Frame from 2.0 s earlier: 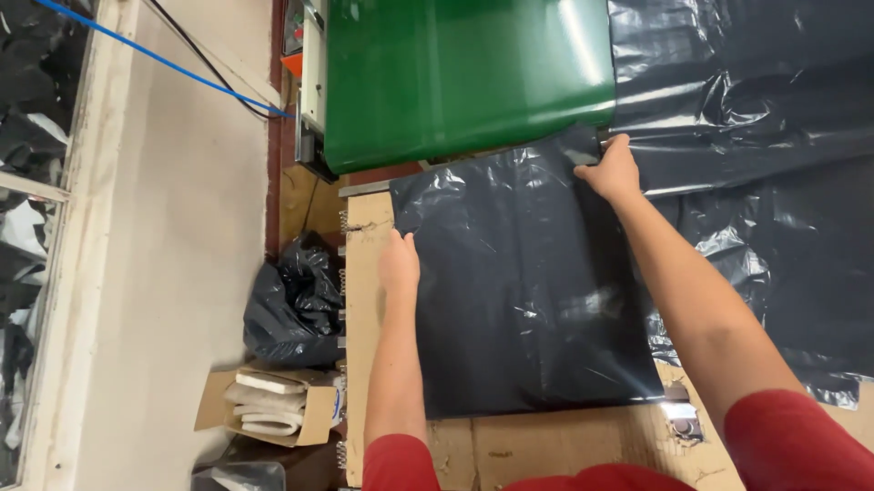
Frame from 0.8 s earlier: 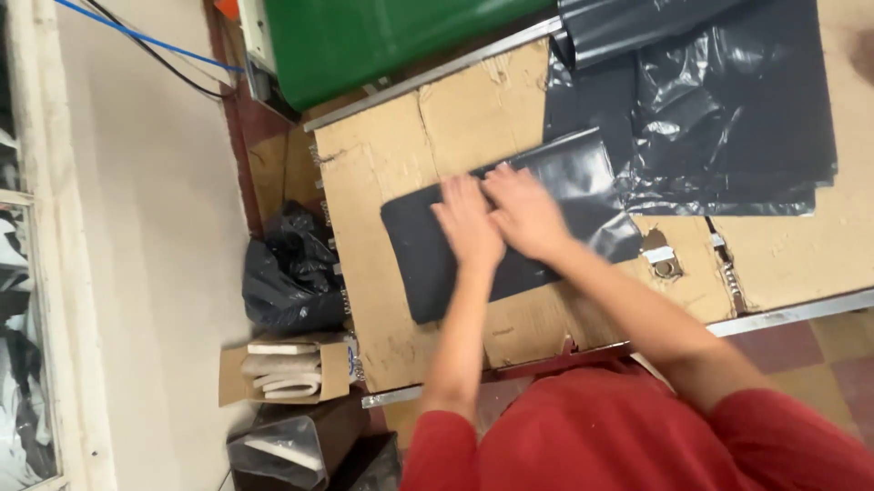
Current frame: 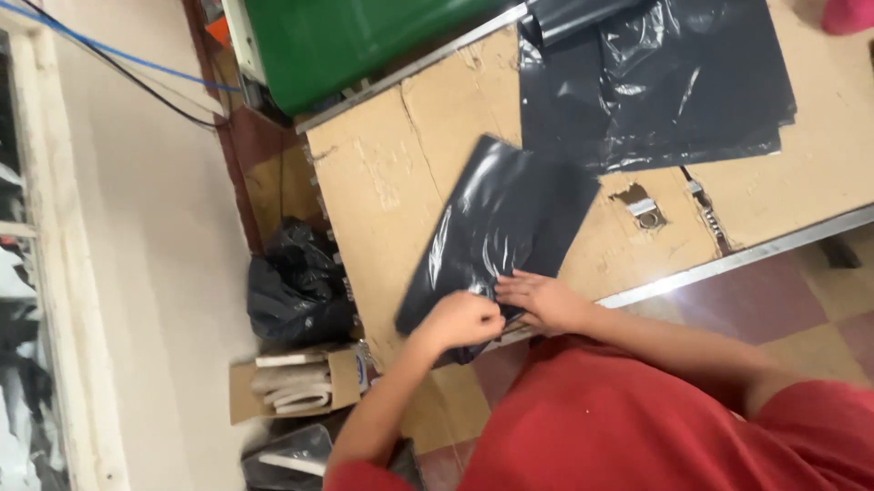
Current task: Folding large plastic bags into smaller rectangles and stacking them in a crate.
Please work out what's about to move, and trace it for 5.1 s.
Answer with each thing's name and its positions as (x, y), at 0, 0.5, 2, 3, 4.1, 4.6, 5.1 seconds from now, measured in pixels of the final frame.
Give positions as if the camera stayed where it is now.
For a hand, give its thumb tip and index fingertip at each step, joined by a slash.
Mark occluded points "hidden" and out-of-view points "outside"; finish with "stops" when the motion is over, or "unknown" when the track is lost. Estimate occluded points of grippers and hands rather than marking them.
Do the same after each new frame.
black plastic bag: (498, 245) (500, 230) (423, 270) stops
black plastic bag: (649, 75) (649, 75) (646, 31) (727, 232) (616, 134) (601, 95) (625, 150)
left hand: (499, 313)/(489, 318) (434, 249)/(435, 260) (524, 142)/(546, 115) (551, 279)/(546, 291) (499, 95)/(482, 100) (476, 65)/(472, 60) (506, 206)/(513, 192)
right hand: (513, 319)/(498, 295) (576, 223)/(567, 233) (762, 5)/outside outside (688, 9)/outside outside (778, 129)/(746, 120)

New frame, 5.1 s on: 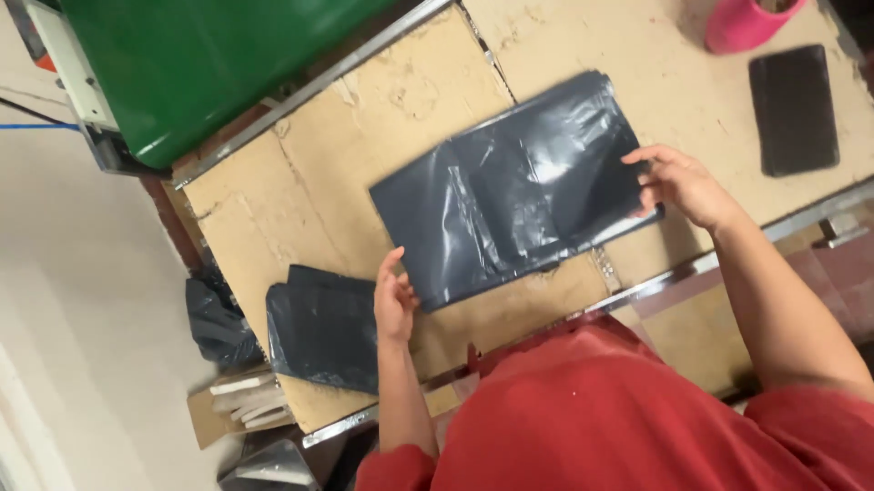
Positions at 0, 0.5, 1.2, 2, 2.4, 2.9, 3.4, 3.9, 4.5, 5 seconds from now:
black plastic bag: (328, 329) (328, 329) (328, 329) (328, 329) (328, 329) (328, 329) (338, 322) (327, 367) (345, 308) (402, 405)
black plastic bag: (512, 191) (509, 191) (511, 198) (603, 181) (604, 175) (568, 213) (533, 286) (319, 337) (337, 308) (419, 395)
left hand: (391, 270)/(401, 249) (426, 289)/(423, 270) (455, 310)/(444, 306) (502, 180)/(504, 198) (532, 170)/(505, 161) (440, 290)/(412, 268) (264, 339)/(264, 336) (228, 378)/(248, 355) (299, 303)/(275, 294) (379, 409)/(394, 409)
right hand: (653, 172)/(623, 161) (621, 199)/(617, 173) (620, 221)/(621, 218) (636, 224)/(626, 240) (637, 212)/(639, 219) (612, 204)/(607, 187) (574, 273)/(566, 238) (355, 326)/(357, 301) (363, 311)/(371, 289) (485, 383)/(457, 335)

